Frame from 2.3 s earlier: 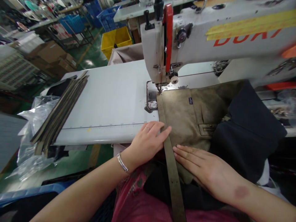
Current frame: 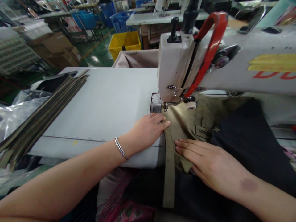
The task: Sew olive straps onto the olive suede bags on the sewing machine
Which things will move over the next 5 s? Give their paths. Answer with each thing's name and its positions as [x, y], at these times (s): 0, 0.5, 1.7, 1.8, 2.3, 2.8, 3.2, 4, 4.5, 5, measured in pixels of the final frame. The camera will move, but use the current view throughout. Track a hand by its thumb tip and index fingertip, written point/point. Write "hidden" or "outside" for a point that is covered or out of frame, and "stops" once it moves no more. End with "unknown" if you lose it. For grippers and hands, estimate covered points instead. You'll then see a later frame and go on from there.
olive suede bag with black lining: [210, 136] [206, 127] [192, 168] [196, 173] [173, 162] [180, 161] [181, 161] [187, 166] stops
olive strap: [170, 148] [165, 133] hidden hidden [158, 131] [160, 131] [158, 134] [164, 126] [163, 123] [164, 122]
left hand: [165, 129]/[171, 124] [160, 120]/[169, 115] [137, 157]/[144, 139] [151, 174]/[152, 151] [100, 177]/[105, 187] [151, 147]/[154, 140] [149, 142]/[151, 132] [165, 136]/[160, 139] [167, 129]/[157, 140] [168, 129]/[160, 138]
right hand: [192, 160]/[175, 151] [186, 143]/[174, 139] unknown

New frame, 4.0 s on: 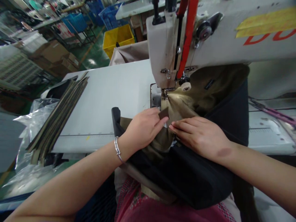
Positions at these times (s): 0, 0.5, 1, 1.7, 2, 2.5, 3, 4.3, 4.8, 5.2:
olive suede bag with black lining: [190, 145] [190, 146] [190, 145] [190, 144] [190, 137] [186, 127] [186, 136] [183, 124] stops
olive strap: [164, 112] [163, 109] [165, 109] [165, 111] [165, 108] [164, 104] [164, 111] [168, 104] stops
left hand: [166, 121]/[163, 125] [168, 115]/[160, 126] [168, 115]/[163, 124] [165, 130]/[169, 127] [166, 121]/[169, 119] [166, 109]/[166, 109] [189, 175]/[189, 167] [165, 110]/[167, 111] [168, 112]/[167, 109] [166, 109]/[167, 109]
right hand: [179, 136]/[170, 129] [178, 137]/[171, 130] [178, 137]/[172, 131] [179, 134]/[174, 131] [178, 126]/[173, 124] unknown

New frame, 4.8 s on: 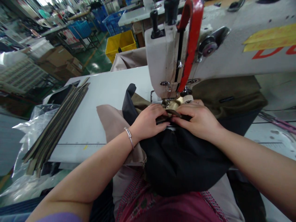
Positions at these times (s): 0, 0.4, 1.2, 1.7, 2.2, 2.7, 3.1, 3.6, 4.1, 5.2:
olive suede bag with black lining: [185, 136] [185, 135] [185, 141] [188, 150] [187, 150] [186, 152] [185, 152] [184, 153] [183, 154] [182, 150]
olive strap: [169, 112] [168, 113] [164, 120] [164, 110] [164, 123] [164, 122] [168, 108] [168, 109] [168, 109] [166, 117]
left hand: [169, 123]/[168, 119] [167, 119]/[167, 119] [160, 118]/[164, 110] [167, 114]/[160, 120] [159, 114]/[163, 107] [159, 127]/[169, 119] [166, 115]/[161, 121] [167, 114]/[159, 121] [167, 114]/[159, 121] [166, 126]/[168, 124]
right hand: [174, 118]/[177, 119] [172, 123]/[173, 119] [172, 125]/[171, 128] [176, 137]/[165, 130] [176, 137]/[171, 135] [175, 139]/[168, 133] [175, 140]/[164, 131] [175, 140]/[163, 131] [175, 140]/[164, 132] [176, 136]/[168, 125]

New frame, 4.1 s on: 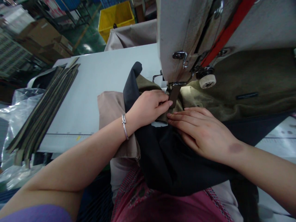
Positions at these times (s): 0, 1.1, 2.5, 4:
olive suede bag with black lining: [190, 148] [188, 144] [189, 137] [185, 136]
olive strap: [174, 96] [171, 107] [170, 109] [170, 105]
left hand: [172, 103]/[163, 111] [170, 117]/[172, 114] [158, 109]/[167, 111] [168, 113]/[171, 111]
right hand: [180, 132]/[168, 124] [181, 128]/[173, 115] [182, 121]/[174, 116] [182, 120]/[174, 109]

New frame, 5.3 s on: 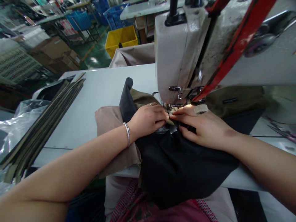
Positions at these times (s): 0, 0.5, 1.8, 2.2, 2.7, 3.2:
olive suede bag with black lining: [180, 145] [182, 144] [176, 143] [166, 129] [162, 120] [160, 122]
left hand: [166, 120]/[169, 119] [168, 121]/[170, 120] [163, 123]/[171, 120] [159, 116]/[166, 116] unknown
right hand: [182, 127]/[171, 118] [182, 127]/[172, 119] [181, 128]/[172, 119] [167, 128]/[166, 119] [166, 119]/[163, 119] [165, 119]/[164, 120]

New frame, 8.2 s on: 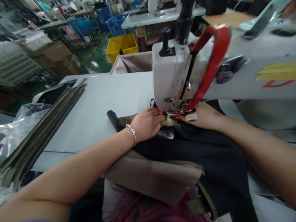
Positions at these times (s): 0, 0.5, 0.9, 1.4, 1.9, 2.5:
olive suede bag with black lining: [185, 145] [190, 137] [174, 124] [176, 131] [174, 128] [175, 126]
olive strap: [166, 120] [163, 119] [160, 118] [163, 119] stops
left hand: [161, 122]/[165, 121] [148, 111]/[149, 113] [155, 143]/[158, 140] [155, 137]/[165, 128] [162, 140]/[169, 132] [167, 135]/[169, 129]
right hand: [182, 119]/[177, 119] [179, 176]/[178, 160] [200, 123]/[196, 110] [176, 158]/[169, 141] [175, 158]/[169, 142] [174, 146]/[169, 134]

